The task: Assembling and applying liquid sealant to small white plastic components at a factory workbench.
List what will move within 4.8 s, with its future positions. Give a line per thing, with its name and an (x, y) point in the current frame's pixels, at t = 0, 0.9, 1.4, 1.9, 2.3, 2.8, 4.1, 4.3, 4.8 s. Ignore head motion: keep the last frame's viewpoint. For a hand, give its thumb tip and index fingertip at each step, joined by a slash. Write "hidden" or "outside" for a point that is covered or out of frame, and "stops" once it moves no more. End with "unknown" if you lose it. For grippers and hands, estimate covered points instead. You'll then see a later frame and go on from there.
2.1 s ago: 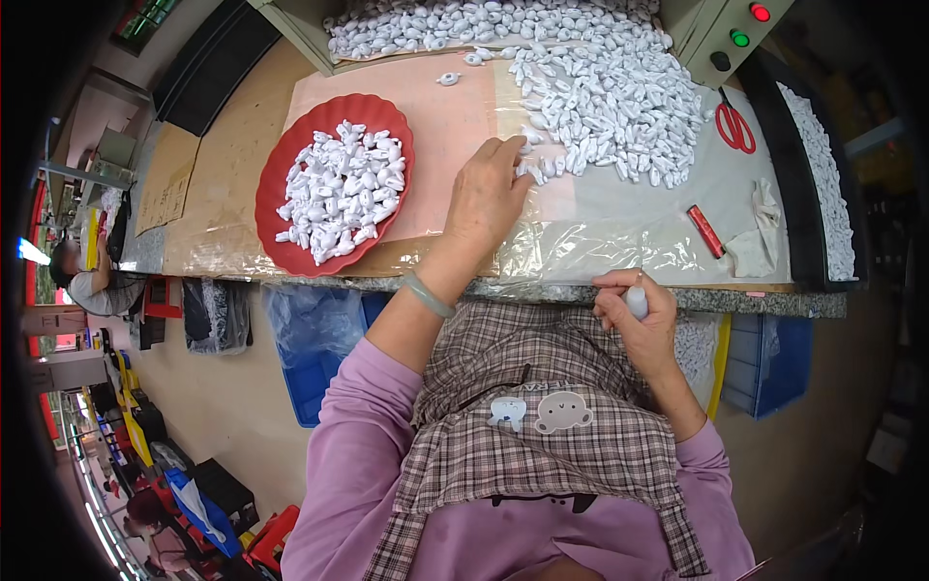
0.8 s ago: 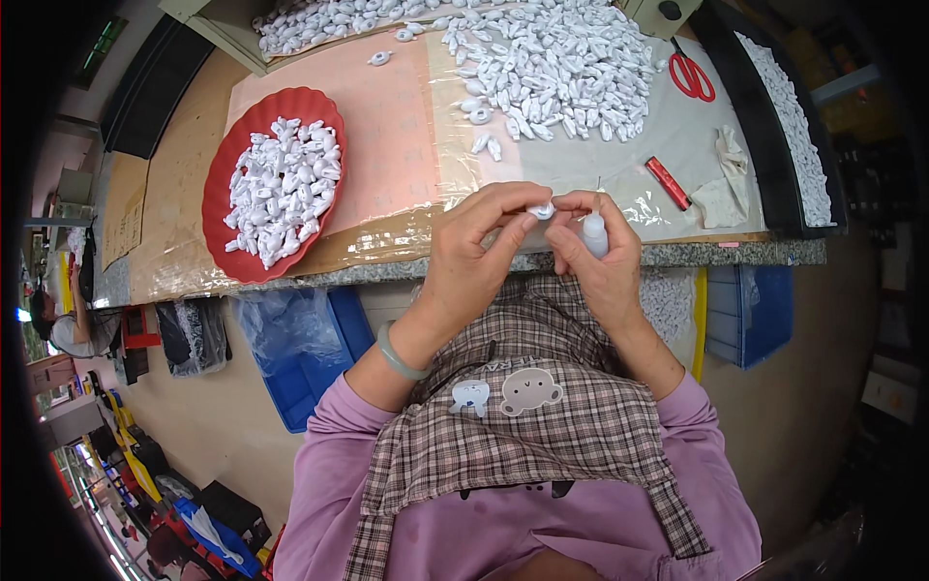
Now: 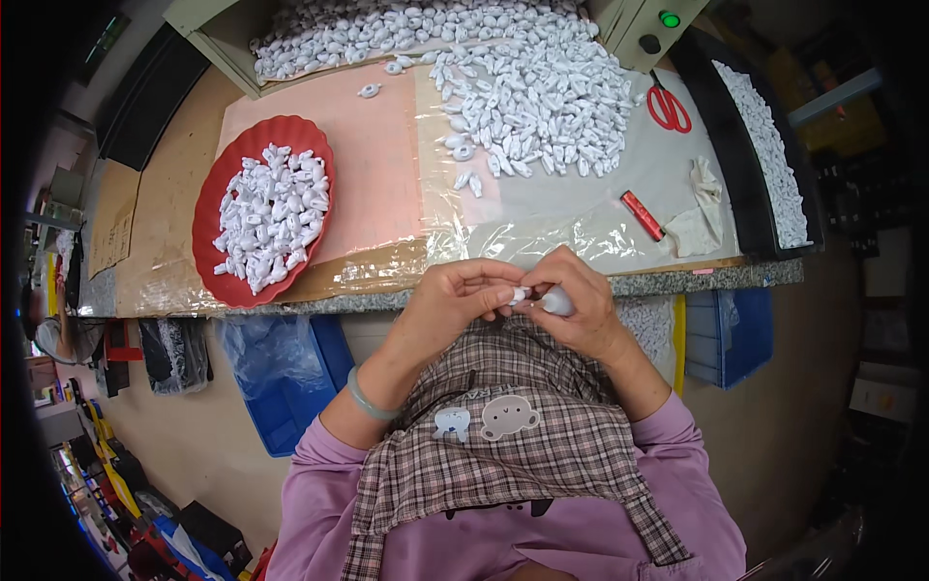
small translucent glue bottle: (555, 302) (591, 265) (601, 273) (590, 292) (586, 291) (587, 299) (544, 195) (531, 159) (497, 188)
round white plastic socket piece: (520, 295) (499, 292) (497, 291) (496, 293) (497, 295) (496, 302) (451, 285) (443, 284) (440, 283)
tapered white plastic piece: (476, 184) (476, 184) (476, 184) (476, 184) (476, 184) (476, 184) (476, 184) (476, 184) (493, 214)
left hand: (510, 292)/(519, 279) (492, 298)/(503, 276) (483, 292)/(504, 272) (478, 294)/(501, 274) (480, 298)/(503, 277) (481, 300)/(497, 286) (437, 285)/(451, 272) (430, 285)/(442, 269) (428, 283)/(441, 267)
right hand: (522, 305)/(530, 281) (573, 271)/(586, 240) (620, 264)/(609, 216) (600, 294)/(603, 235) (593, 294)/(595, 238) (582, 307)/(598, 255) (518, 202)/(522, 178) (512, 168)/(508, 153) (489, 195)/(472, 183)

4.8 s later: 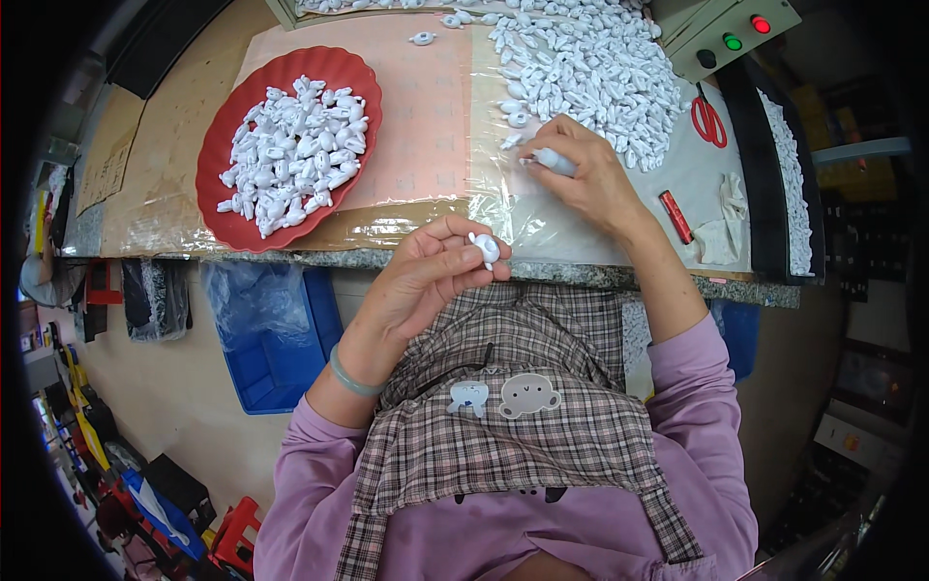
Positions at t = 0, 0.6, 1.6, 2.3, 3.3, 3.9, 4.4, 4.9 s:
small translucent glue bottle: (553, 161) (588, 235) (591, 263) (587, 304) (579, 310) (576, 314) (596, 289) (603, 290)
round white plastic socket piece: (486, 248) (508, 247) (519, 257) (527, 286) (522, 282) (525, 283) (357, 100) hidden
tapered white plastic piece: (545, 187) (563, 229) (537, 261) (540, 290) (535, 287) (538, 286) hidden hidden
left hand: (475, 247)/(488, 232) (499, 245)/(513, 231) (512, 259)/(519, 241) (522, 297)/(531, 272) (515, 293)/(525, 268) (513, 289)/(526, 267) (364, 147)/(370, 116) (520, 123)/(521, 111)
right hand: (542, 166)/(529, 151) (570, 210)/(552, 218) (546, 260)/(547, 251) (538, 296)/(548, 284) (531, 294)/(545, 282) (534, 291)/(547, 281) (560, 277)/(567, 252) (563, 280)/(575, 258)

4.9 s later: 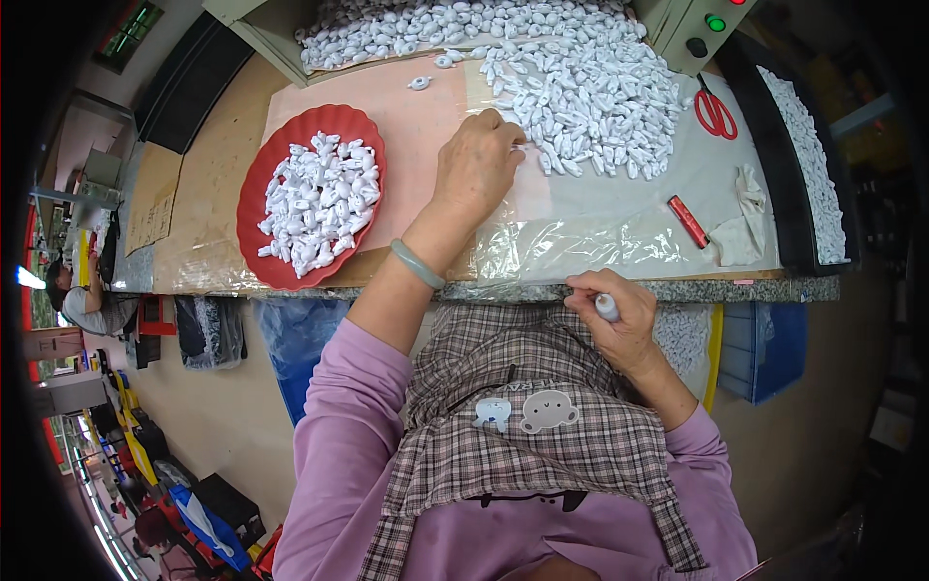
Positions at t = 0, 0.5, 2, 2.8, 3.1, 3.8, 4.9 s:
small translucent glue bottle: (607, 306) (620, 283) (642, 287) (635, 297) (627, 304) (623, 300) (559, 164)
round white plastic socket piece: (515, 166) (519, 184) (546, 284) (541, 291) (537, 283) (539, 281) (491, 262)
left hand: (516, 153)/(516, 140) (524, 189)/(523, 180) (535, 293)/(556, 261) (536, 298)/(546, 273) (534, 291)/(536, 268) (533, 289)/(547, 259) (483, 268)/(498, 243)
right hand: (568, 299)/(575, 278) (606, 282)/(616, 250) (650, 294)/(658, 230) (626, 311)/(651, 256) (620, 320)/(644, 262) (608, 311)/(633, 260) (542, 170)/(540, 154)

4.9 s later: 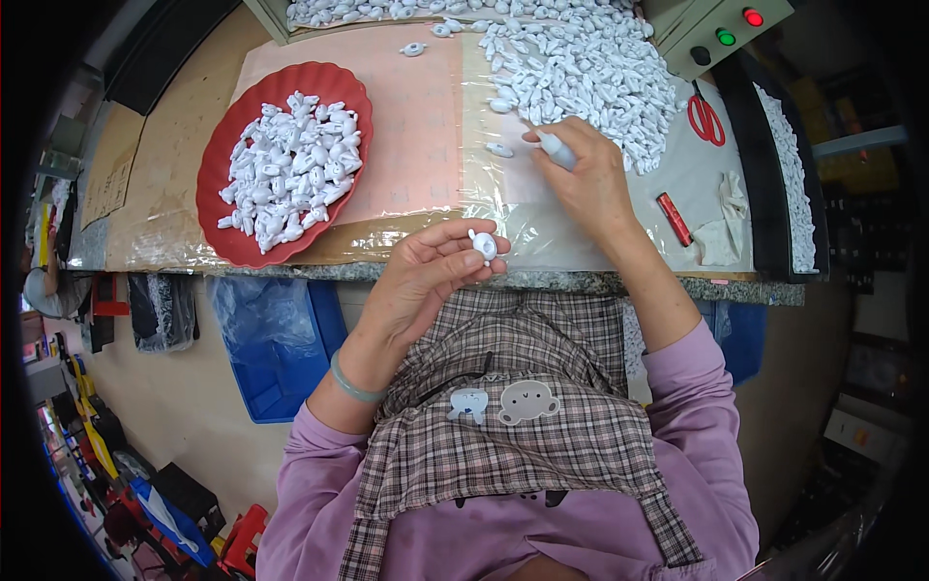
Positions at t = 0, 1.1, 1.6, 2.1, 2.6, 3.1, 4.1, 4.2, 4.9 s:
small translucent glue bottle: (557, 150) (574, 276) (574, 295) (570, 296) (580, 319) (582, 307) (583, 313) (584, 315) (594, 284)
round white plastic socket piece: (483, 245) (508, 266) (513, 281) (512, 281) (522, 285) (524, 276) (539, 284) (542, 286) hidden
tapered white plastic piece: (499, 150) (528, 269) (529, 282) (529, 282) (538, 288) (543, 287) (551, 288) (554, 288) hidden
left hand: (476, 251)/(491, 225) (506, 280)/(513, 246) (514, 294)/(521, 265) (507, 295)/(516, 265) (519, 295)/(533, 269) (522, 285)/(537, 265) (521, 284)/(542, 265) (525, 286)/(547, 267) (441, 76)/(443, 64)
right hand: (539, 153)/(539, 137) (535, 271)/(531, 257) (529, 288)/(535, 277) (527, 287)/(532, 276) (535, 295)/(548, 284) (534, 302)/(560, 277) (537, 292)/(556, 282) (541, 293)/(559, 282) (555, 271)/(567, 253)

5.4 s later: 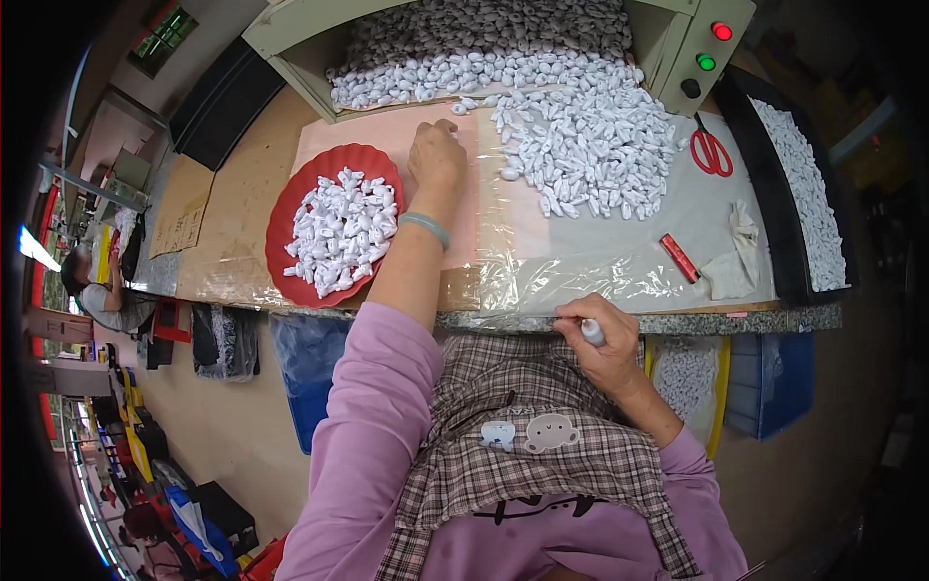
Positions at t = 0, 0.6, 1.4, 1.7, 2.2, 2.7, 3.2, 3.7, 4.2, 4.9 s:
small translucent glue bottle: (592, 333) (607, 303) (625, 311) (620, 313) (615, 316) (614, 319) (614, 320) (616, 326) (606, 330) (601, 229)
round white plastic socket piece: (466, 180) (512, 259) (527, 307) (529, 308) (532, 313) (537, 318) (536, 318) (535, 319) (529, 309) (507, 303)
left hand: (450, 138)/(448, 129) (512, 268)/(525, 247) (518, 305)/(541, 286) (515, 308)/(542, 292) (516, 311)/(542, 297) (522, 313)/(547, 305) (521, 312)/(546, 302) (523, 313)/(544, 305) (517, 305)/(534, 295) (495, 303)/(514, 288)
right hand: (558, 323)/(565, 311) (599, 303)/(597, 283) (628, 308)/(638, 260) (623, 315)/(632, 263) (615, 319)/(623, 272) (613, 322)/(624, 275) (615, 326)/(624, 277) (602, 333)/(626, 290) (587, 340)/(617, 298) (579, 232)/(578, 207)

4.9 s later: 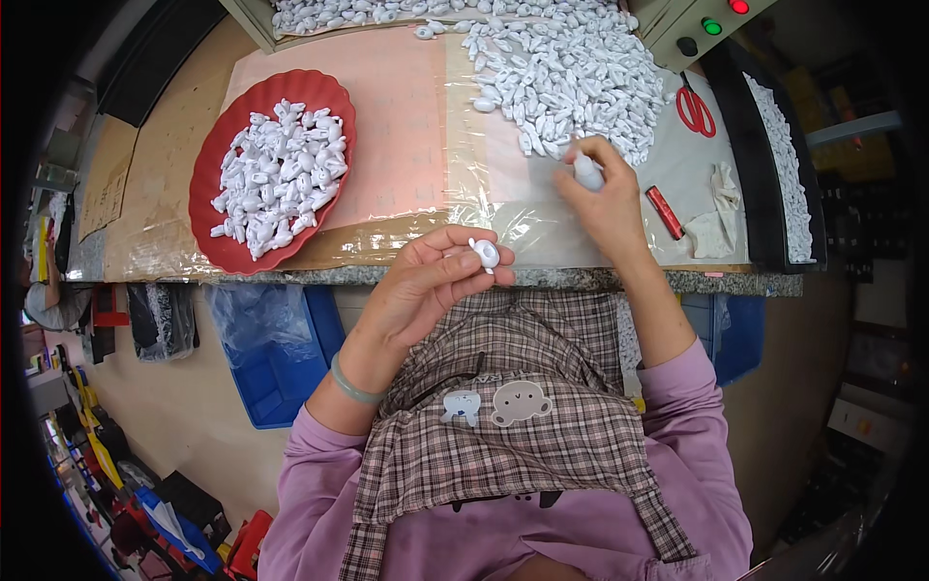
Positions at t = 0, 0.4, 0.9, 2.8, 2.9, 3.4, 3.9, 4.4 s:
small translucent glue bottle: (588, 171) (534, 142) (578, 169) (564, 290) (563, 290) (571, 322) stops
round white plastic socket piece: (486, 253) (476, 257) (481, 252) (501, 276) (501, 276) (511, 283) stops
tapered white plastic piece: hidden hidden (530, 173) (513, 278) (513, 278) (524, 286) (530, 288) (532, 285)
left hand: (472, 254)/(491, 235) (463, 257)/(482, 240) (468, 250)/(489, 232) (502, 288)/(513, 261) (501, 288)/(513, 261) (511, 296)/(523, 270) (510, 293)/(525, 268) (516, 297)/(530, 272)
right hand: (563, 172)/(563, 145) (548, 149)/(527, 130) (542, 177)/(538, 165) (521, 281)/(524, 275) (521, 281)/(524, 275) (528, 296)/(539, 283) stops

